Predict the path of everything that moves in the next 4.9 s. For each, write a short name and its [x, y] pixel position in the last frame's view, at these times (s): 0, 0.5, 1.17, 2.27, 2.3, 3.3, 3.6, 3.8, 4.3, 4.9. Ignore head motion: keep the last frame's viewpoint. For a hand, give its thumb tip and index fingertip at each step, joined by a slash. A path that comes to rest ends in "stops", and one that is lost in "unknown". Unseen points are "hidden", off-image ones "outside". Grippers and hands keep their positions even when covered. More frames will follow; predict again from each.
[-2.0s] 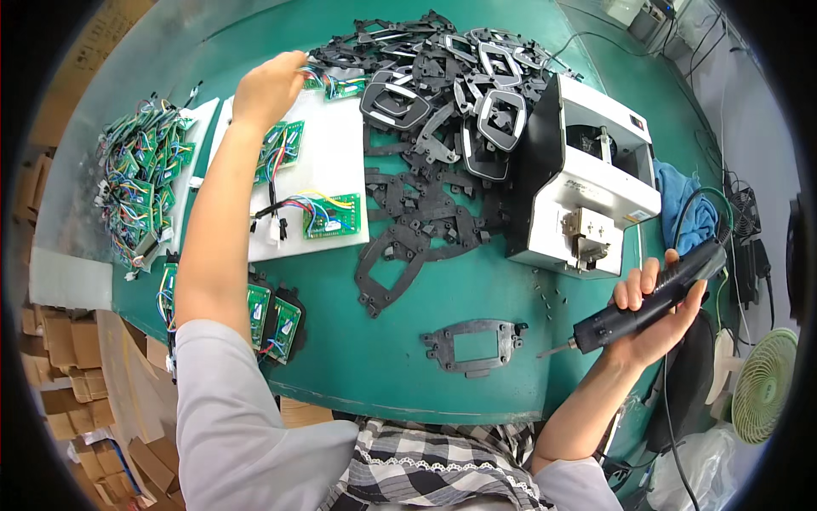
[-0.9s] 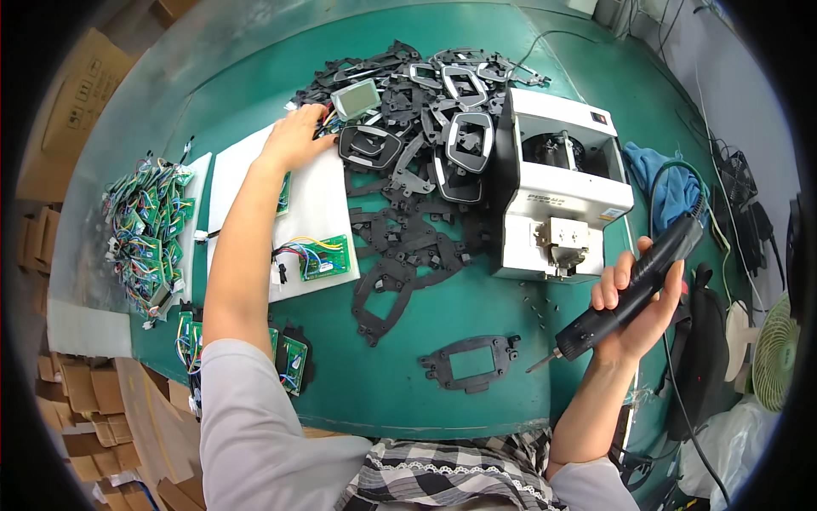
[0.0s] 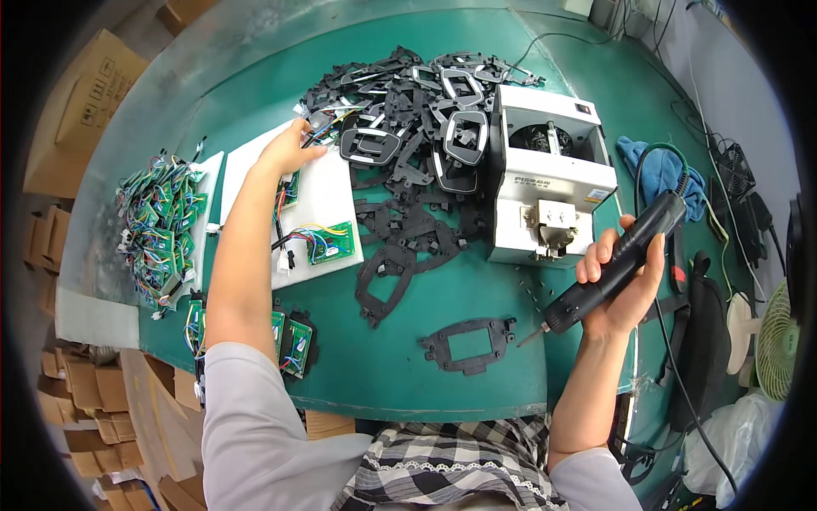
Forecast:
black electric screwdriver: [615, 266] [617, 269] [618, 268] [633, 271] [633, 271] [677, 262] [653, 235] [648, 244] [627, 254] [584, 281]
green circuit board with wires: [329, 120] [376, 44] [311, 225] [308, 196] [308, 198] [476, 333] [476, 333] [477, 332] [463, 333] [476, 338]
left hand: [320, 151]/[309, 129] [331, 60]/[329, 52] [274, 254]/[277, 222] [299, 219]/[295, 188] [298, 218]/[295, 188] [468, 364]/[456, 302] [470, 366]/[453, 312] [473, 362]/[457, 316] [450, 353]/[439, 317] [467, 359]/[456, 326]
right hand: [661, 236]/[624, 218] [666, 241]/[627, 220] [670, 238]/[630, 218] [687, 248]/[648, 224] [687, 249]/[649, 225] [714, 263]/[700, 193] [637, 218]/[646, 169] [630, 229]/[646, 173] [646, 237]/[621, 187] [563, 299]/[570, 225]

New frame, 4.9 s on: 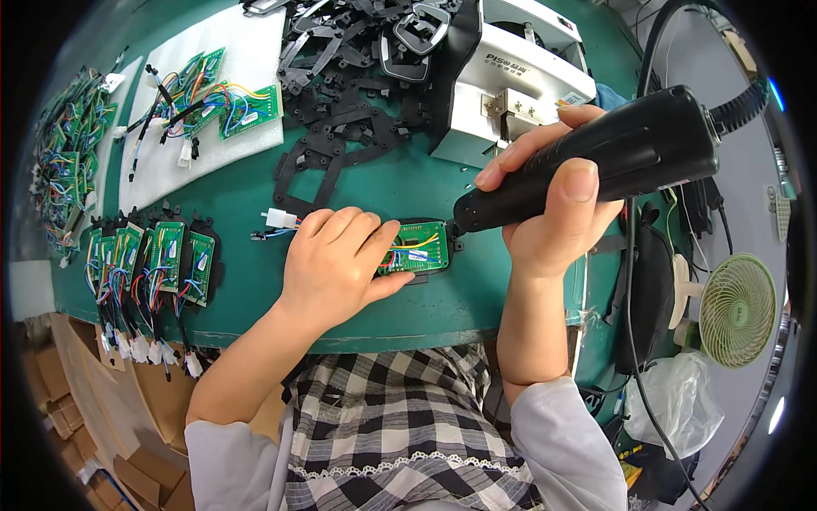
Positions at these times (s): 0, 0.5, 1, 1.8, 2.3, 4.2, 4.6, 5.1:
black electric screwdriver: [587, 162] [567, 160] [680, 153] [670, 126] [670, 160] [596, 211] [606, 203] [655, 115]
green circuit board with wires: [414, 247] [414, 248] [423, 243] [422, 240] [428, 238] [428, 233] [428, 235] [436, 243]
black plastic bracket: [416, 250] [416, 252] [427, 245] [426, 243] [432, 243] [430, 237] [431, 239] [440, 247]
left hand: [401, 274]/[390, 230] [400, 279]/[391, 229] [407, 278]/[396, 218] [403, 273]/[387, 222] [436, 246]/[427, 188] [399, 266]/[391, 212] [396, 267]/[392, 214] [406, 273]/[401, 239]
right hand: [581, 166]/[559, 107] [525, 194]/[512, 118] [742, 157]/[698, 90] [716, 96]/[673, 66] [759, 173]/[687, 83] [595, 250]/[556, 154] [644, 245]/[589, 142] [714, 113]/[648, 58]

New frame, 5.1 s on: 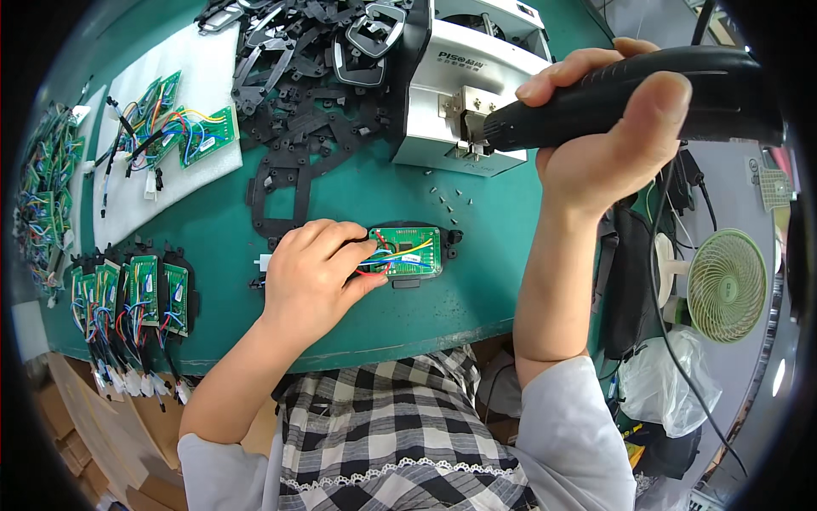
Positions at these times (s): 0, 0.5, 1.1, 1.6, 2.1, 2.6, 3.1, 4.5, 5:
black electric screwdriver: [625, 102] [497, 130] [417, 117] [636, 104] [546, 170] [447, 211] [544, 202] [573, 183] [590, 195]
green circuit board with wires: [405, 250] [405, 251] [393, 257] [403, 252] [400, 253] [391, 266] [395, 261] hidden [78, 299]
black plastic bracket: [408, 254] [410, 254] [402, 265] [407, 255] [406, 256] [400, 271] [409, 259] hidden hidden
black plastic bracket: hidden hidden hidden hidden hidden hidden hidden [256, 38] [382, 264]
left hand: [377, 283]/[368, 250] [377, 282]/[372, 247] [378, 278]/[372, 246] [376, 263]/[365, 248] [369, 253]/[369, 243] [365, 251]/[361, 246] [381, 265]/[379, 232] [250, 84]/[249, 67] [356, 258]/[337, 232]
right hand: [695, 99]/[616, 39] [482, 151]/[444, 77] [332, 216]/[358, 102] [703, 98]/[625, 36] [654, 180]/[521, 74] [387, 299]/[395, 150] [648, 197]/[537, 102] [646, 180]/[588, 120] [664, 196]/[617, 135]

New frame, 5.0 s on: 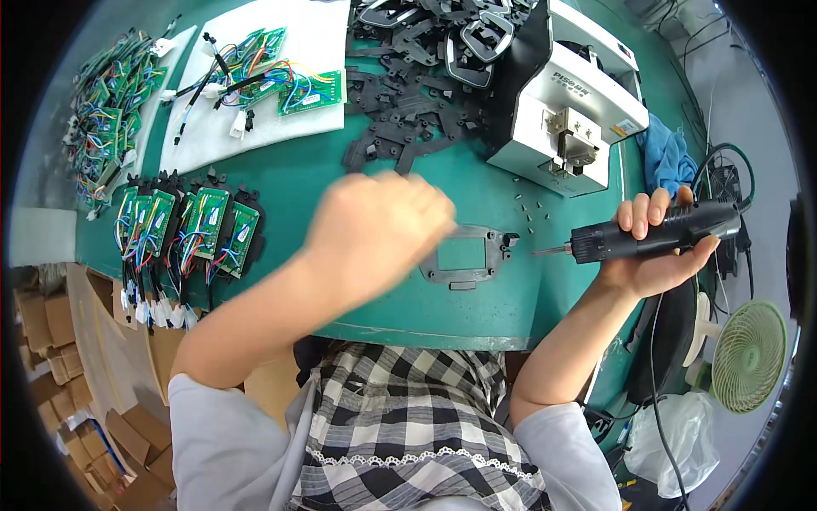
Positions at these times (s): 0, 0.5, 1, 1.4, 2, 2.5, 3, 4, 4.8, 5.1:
black electric screwdriver: [655, 231] [650, 224] [712, 189] [701, 155] [651, 198] [645, 201] [623, 191] [698, 162] [634, 250] [662, 223]
green circuit board with wires: [311, 91] [305, 93] [420, 165] [420, 199] [466, 255] [467, 255] [466, 253] [473, 243] stops
black plastic bracket: [462, 254] [462, 254] [462, 254] [462, 254] [468, 259] [468, 258] [467, 257] [477, 247] stops
left hand: [433, 244]/[422, 215] [281, 113]/[291, 66] [394, 213]/[393, 141] [392, 239]/[385, 178] [442, 287]/[446, 238] [443, 286]/[451, 236] [446, 288]/[451, 236] [452, 278]/[441, 221] [444, 274]/[440, 218] [440, 273]/[440, 220]
right hand: [716, 245]/[686, 180] [712, 236]/[679, 169] [774, 221]/[725, 126] [752, 155]/[705, 96] [679, 212]/[633, 132] [671, 214]/[626, 134] [608, 229]/[575, 138] [748, 161]/[703, 101] [626, 292]/[604, 181] [709, 239]/[666, 151]

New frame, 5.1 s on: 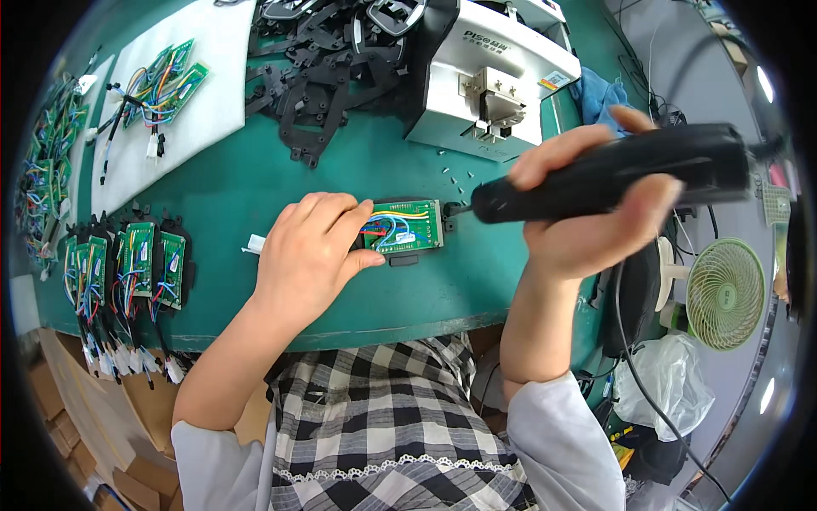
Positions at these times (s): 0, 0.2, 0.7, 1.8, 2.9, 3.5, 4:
black electric screwdriver: [610, 176] [657, 123] [610, 116] [655, 106] [477, 165] [556, 183] [569, 149]
green circuit board with wires: [403, 226] [414, 227] [406, 229] [411, 229] [380, 254] [378, 245] [73, 265]
black plastic bracket: [407, 230] [416, 233] [413, 233] [416, 233] [403, 257] [407, 239] hidden
left hand: [376, 264]/[367, 209] [382, 266]/[374, 217] [380, 263]/[374, 223] [396, 259]/[376, 223] [373, 224]/[370, 216] [385, 242]/[380, 208] [86, 284]/[79, 277]
right hand: [671, 189]/[606, 99] [745, 135]/[672, 58] [710, 114]/[600, 36] [740, 103]/[653, 35] [436, 248]/[423, 109] [670, 184]/[561, 93] [650, 128]/[577, 84]

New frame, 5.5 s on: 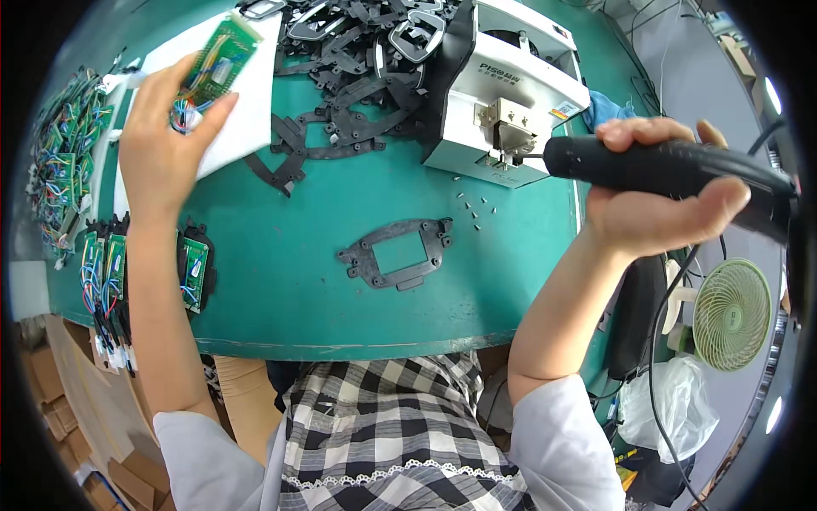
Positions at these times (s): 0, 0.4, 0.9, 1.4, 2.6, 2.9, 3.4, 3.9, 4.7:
black electric screwdriver: [666, 170] [649, 132] [604, 177] [561, 165] [648, 121] [604, 185] [561, 213] [650, 180] [520, 135]
green circuit board with wires: [222, 60] [337, 176] [404, 256] [409, 253] [406, 254] [408, 245] [407, 245] [412, 258] [420, 260]
black plastic bracket: [397, 252] [397, 252] [397, 252] [405, 256] [412, 255] [408, 249] [403, 250] [413, 261] [410, 265]
left hand: [229, 100]/[201, 59] [308, 219]/[299, 158] [389, 286]/[379, 242] [398, 286]/[385, 238] [380, 294]/[385, 235] [382, 287]/[385, 228] [382, 287]/[384, 227] [381, 293]/[390, 236] [382, 290]/[388, 250]
right hand: [749, 199]/[688, 110] [711, 128]/[652, 70] [683, 182]/[607, 102] [573, 169]/[535, 103] [709, 109]/[646, 61] [667, 193]/[599, 111] [554, 254]/[524, 146] [729, 192]/[660, 106] [558, 127]/[487, 69]

